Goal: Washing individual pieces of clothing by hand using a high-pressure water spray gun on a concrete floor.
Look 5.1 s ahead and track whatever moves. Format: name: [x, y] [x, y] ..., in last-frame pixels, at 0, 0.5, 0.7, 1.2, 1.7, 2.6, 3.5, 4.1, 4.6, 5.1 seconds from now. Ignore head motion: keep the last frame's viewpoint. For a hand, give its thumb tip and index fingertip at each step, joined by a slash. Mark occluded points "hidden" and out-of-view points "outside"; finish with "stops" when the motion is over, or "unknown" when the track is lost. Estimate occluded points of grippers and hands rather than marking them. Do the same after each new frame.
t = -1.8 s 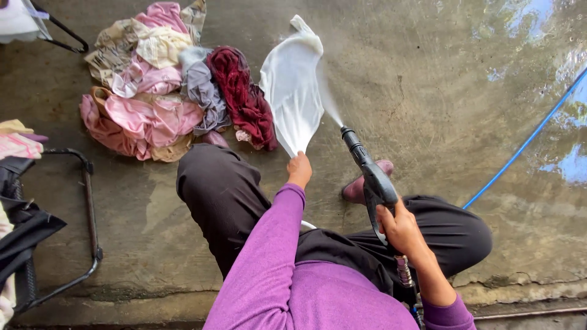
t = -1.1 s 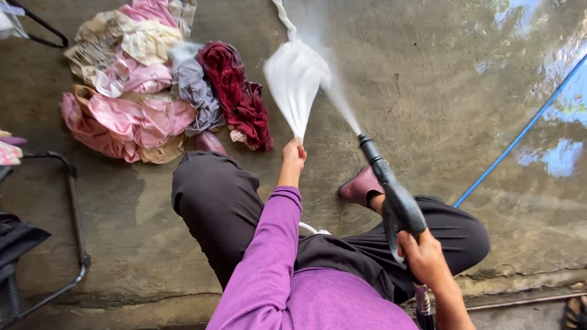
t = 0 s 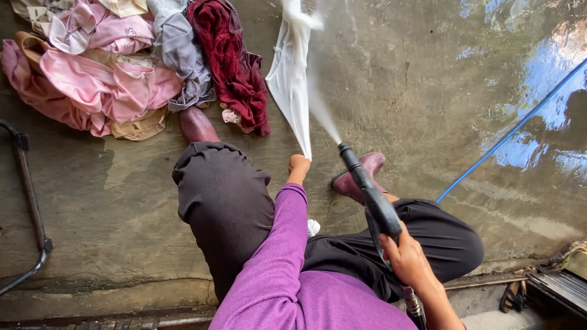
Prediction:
black pressure spray gun: [377, 204] [359, 180] [360, 190] [370, 181] [360, 178] [360, 180] [363, 182] [343, 185] [330, 184] [331, 186]
white tank top: [291, 73] [288, 70] [293, 63] [299, 66] [298, 70] [297, 76] [298, 66] outside outside outside
left hand: [312, 159]/[307, 159] [304, 171]/[302, 169] [305, 171]/[305, 173] [308, 181]/[307, 183] [305, 187]/[305, 186] [302, 196]/[303, 190] [294, 123]/[289, 123] outside [62, 130]/[63, 123] [52, 56]/[60, 56]
right hand: [383, 237]/[385, 227] [362, 210]/[369, 213] [362, 217]/[369, 221] [372, 209]/[377, 215] [363, 204]/[370, 210] [362, 206]/[369, 212] [368, 206]/[369, 214] [344, 202]/[346, 207] [334, 198]/[337, 204] [334, 200]/[336, 204]

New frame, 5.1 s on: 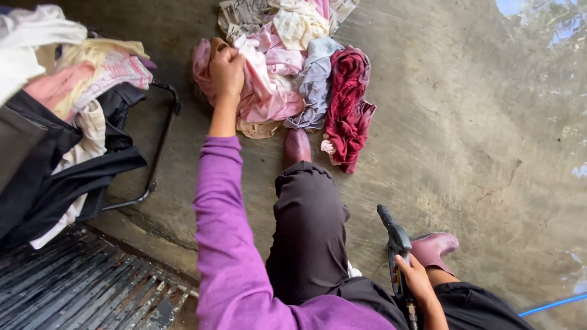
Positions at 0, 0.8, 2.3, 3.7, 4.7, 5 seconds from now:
black pressure spray gun: [397, 242] [389, 274] [389, 274] [389, 274] [443, 247] [499, 264]
pink cartoon-print long-sleeve shirt: [257, 90] hidden [426, 192] outside [420, 115] [414, 112]
right hand: [396, 256]/[395, 262] [422, 254]/[434, 239] [503, 229]/[497, 232] outside [429, 264]/[439, 254] [482, 303]/[478, 292]

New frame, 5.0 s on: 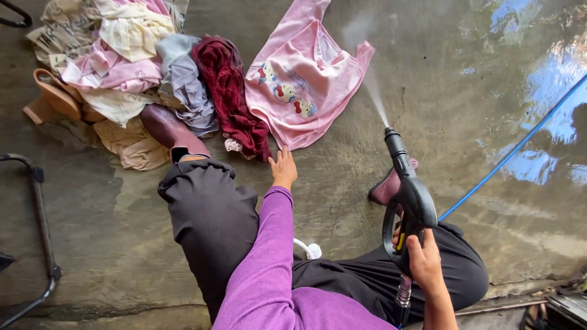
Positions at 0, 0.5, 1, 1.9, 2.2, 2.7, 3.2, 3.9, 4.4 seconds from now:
black pressure spray gun: [412, 194] [350, 210] [351, 211] [382, 204] [383, 214] [406, 201] [414, 190] [404, 204] [378, 214]
pink cartoon-print long-sleeve shirt: [303, 82] [308, 81] [306, 82] [308, 81] [307, 81] [307, 81] [309, 81] [317, 102] [314, 103]
left hand: [291, 168]/[290, 151] [297, 182]/[295, 160] [298, 182]/[295, 164] [297, 172]/[295, 164] [300, 174]/[298, 164] [304, 168]/[304, 166] [308, 161]/[307, 153] [322, 214]/[315, 201] [311, 213]/[311, 204]
right hand: [410, 235]/[405, 225] [361, 239]/[364, 210] [361, 240]/[364, 211] [390, 241]/[390, 226] [397, 245]/[397, 228] [410, 239]/[411, 237] [416, 228]/[417, 229] [417, 240]/[415, 237] [387, 252]/[389, 236]

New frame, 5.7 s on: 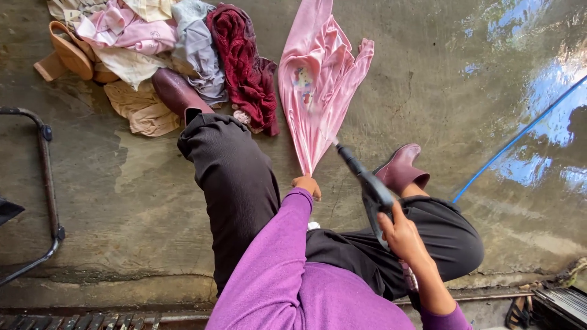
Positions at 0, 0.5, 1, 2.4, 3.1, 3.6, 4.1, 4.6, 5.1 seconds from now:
black pressure spray gun: [373, 187] [393, 173] [413, 170] [375, 178] [363, 155] [370, 158] [389, 148] [390, 173] [407, 186]
pink cartoon-print long-sleeve shirt: [319, 84] [319, 95] [322, 101] [319, 99] [316, 97] [319, 114] [395, 120] stops
left hand: [319, 200]/[310, 187] [333, 216]/[323, 207] [321, 214]/[311, 200] [321, 210]/[311, 198] [337, 209]/[320, 198] [320, 209]/[312, 198] [336, 99]/[333, 98] [286, 26]/[288, 8] [283, 33]/[288, 16]
right hand: [381, 215]/[384, 200] [394, 202]/[398, 204] [410, 192]/[413, 191] [380, 206]/[383, 196] [365, 183]/[369, 169] [371, 181]/[375, 176] [389, 175]/[391, 164] [392, 193]/[398, 179] [410, 208]/[415, 198]

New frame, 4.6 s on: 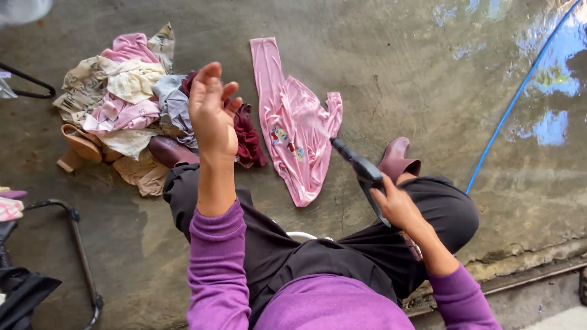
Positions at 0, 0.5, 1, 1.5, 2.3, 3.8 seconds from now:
black pressure spray gun: [366, 172] [388, 180] [402, 174] [384, 172] [360, 183] [383, 191]
left hand: [215, 83]/[214, 70] [213, 89]/[213, 76] [223, 88]/[227, 78] [219, 90]/[223, 80] [217, 94]/[226, 90] [223, 97]/[227, 86]
right hand: [372, 190]/[377, 176] [395, 200]/[401, 190] [410, 193]/[415, 193] [391, 195]/[398, 198] [370, 196]/[375, 172] [388, 213]/[393, 200]

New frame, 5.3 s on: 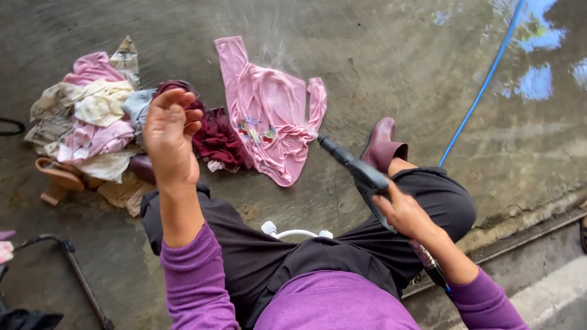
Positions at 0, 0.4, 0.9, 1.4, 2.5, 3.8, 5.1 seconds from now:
black pressure spray gun: [367, 176] [340, 162] [334, 164] [381, 138] [375, 134] [384, 143] [325, 200]
pink cartoon-print long-sleeve shirt: [271, 117] [271, 117] [271, 117] [271, 117] [271, 110] [257, 99] [252, 108]
left hand: [176, 107]/[175, 95] [173, 106]/[174, 93] [182, 100]/[184, 90] [192, 93]/[195, 85] [295, 170]/[290, 171] [281, 169]/[275, 166] [299, 180]/[293, 174]
right hand: [374, 197]/[378, 182] [350, 184]/[354, 164] [347, 180]/[349, 165] [388, 159]/[394, 159] [379, 156]/[385, 137] [386, 166]/[384, 157] [340, 215]/[338, 194]

